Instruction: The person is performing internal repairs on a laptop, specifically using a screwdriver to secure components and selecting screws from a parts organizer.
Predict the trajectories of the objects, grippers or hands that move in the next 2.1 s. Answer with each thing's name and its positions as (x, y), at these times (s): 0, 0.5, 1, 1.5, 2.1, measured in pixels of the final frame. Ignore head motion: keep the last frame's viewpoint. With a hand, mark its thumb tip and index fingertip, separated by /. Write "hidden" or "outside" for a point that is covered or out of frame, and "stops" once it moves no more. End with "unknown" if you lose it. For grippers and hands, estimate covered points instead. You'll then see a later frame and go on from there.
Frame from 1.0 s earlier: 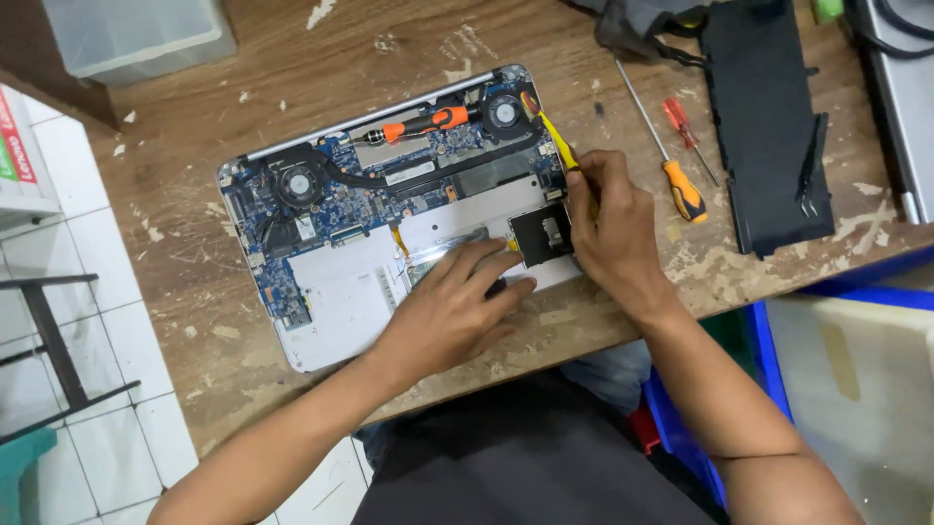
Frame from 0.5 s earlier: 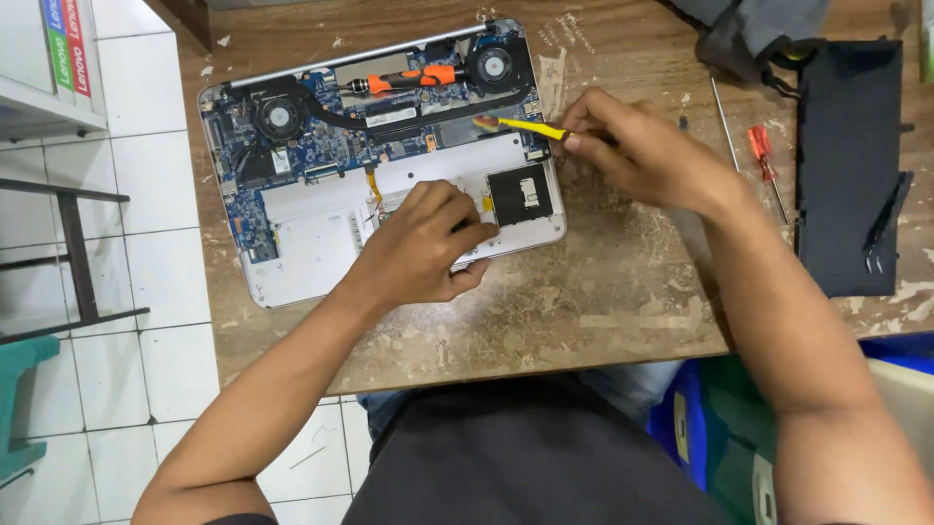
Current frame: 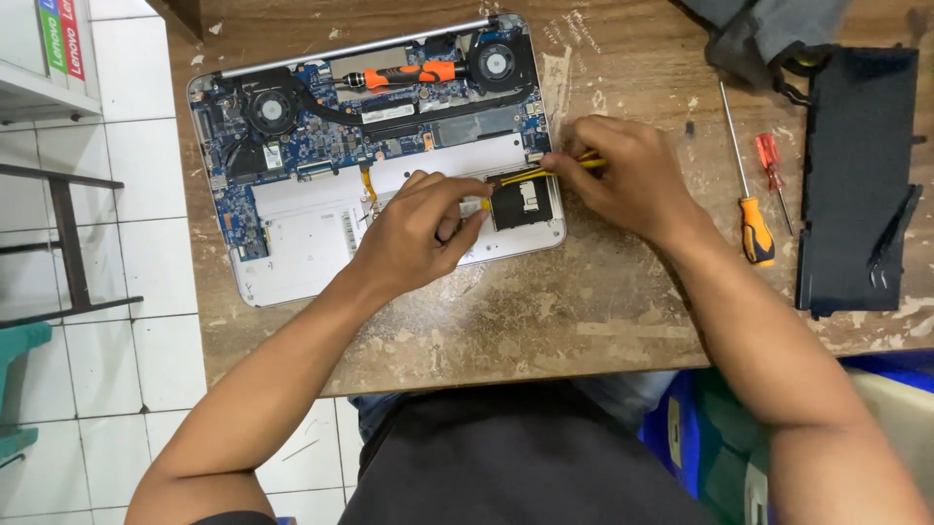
yellow toothbrush: (546, 171) (546, 177) (546, 184) (560, 200) (565, 209)
left hand: (482, 214)/(494, 195) (451, 199)/(496, 183) (441, 208)/(488, 192) (448, 208)/(482, 203) (479, 207)/(481, 197)
right hand: (546, 163)/(572, 167) (542, 171)/(583, 175) (550, 178)/(586, 180) (552, 201)/(609, 190) (552, 216)/(598, 197)

